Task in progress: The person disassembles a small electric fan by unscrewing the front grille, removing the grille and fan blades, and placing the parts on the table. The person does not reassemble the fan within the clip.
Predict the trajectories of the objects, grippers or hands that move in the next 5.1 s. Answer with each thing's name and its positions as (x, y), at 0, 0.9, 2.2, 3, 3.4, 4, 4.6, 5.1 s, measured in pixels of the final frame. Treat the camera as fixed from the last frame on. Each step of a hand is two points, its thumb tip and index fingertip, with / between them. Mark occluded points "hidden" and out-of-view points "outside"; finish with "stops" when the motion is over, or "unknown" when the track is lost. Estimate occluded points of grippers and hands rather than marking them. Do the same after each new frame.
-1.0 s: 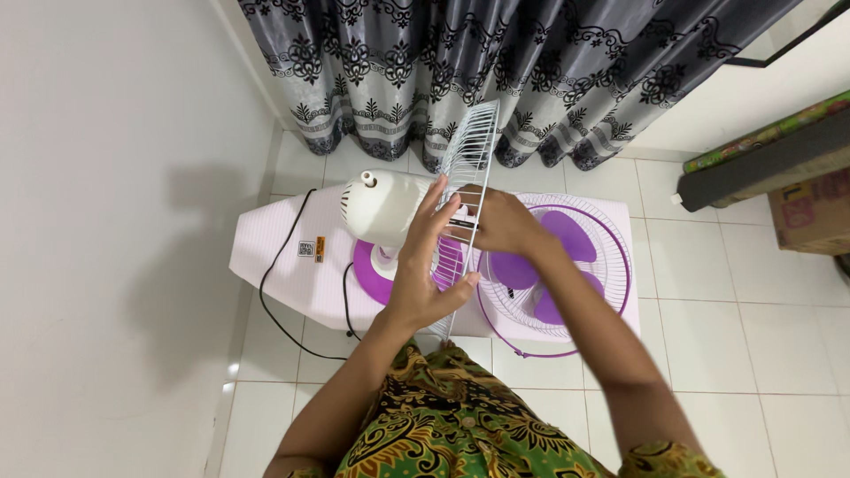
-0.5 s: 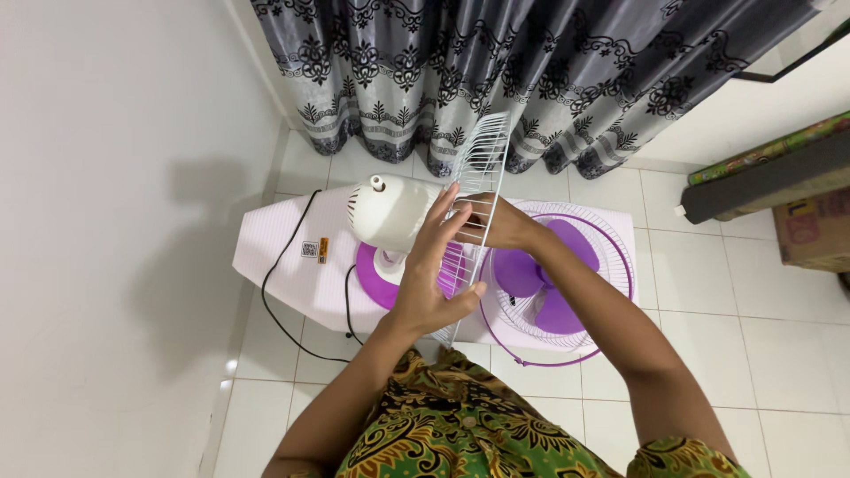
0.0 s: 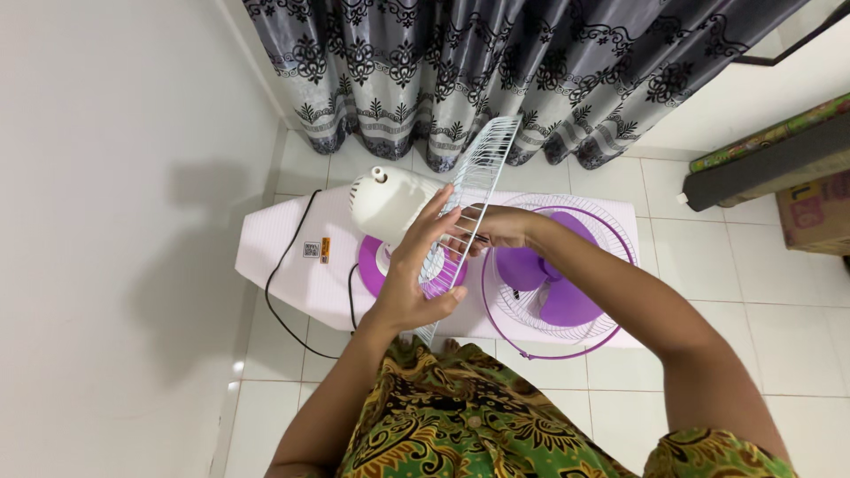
white fan motor on purple base: (394, 208) (407, 195) (398, 206) (390, 212) (381, 218) stops
white plastic grille lock nut: hidden hidden (467, 231) (463, 222) (455, 222) (448, 222) stops
left hand: (462, 289)/(459, 209) (443, 295)/(456, 221) (465, 296)/(461, 217) (479, 287)/(456, 212) (474, 289)/(449, 216) (469, 310)/(433, 228) (462, 325)/(419, 287) (466, 320)/(419, 290)
right hand: (447, 221)/(444, 240) (453, 243)/(461, 212) (458, 236)/(468, 213) (459, 235)/(465, 204) (452, 241)/(453, 209) (444, 233)/(447, 213) (442, 228)/(448, 203) (441, 240)/(447, 205)

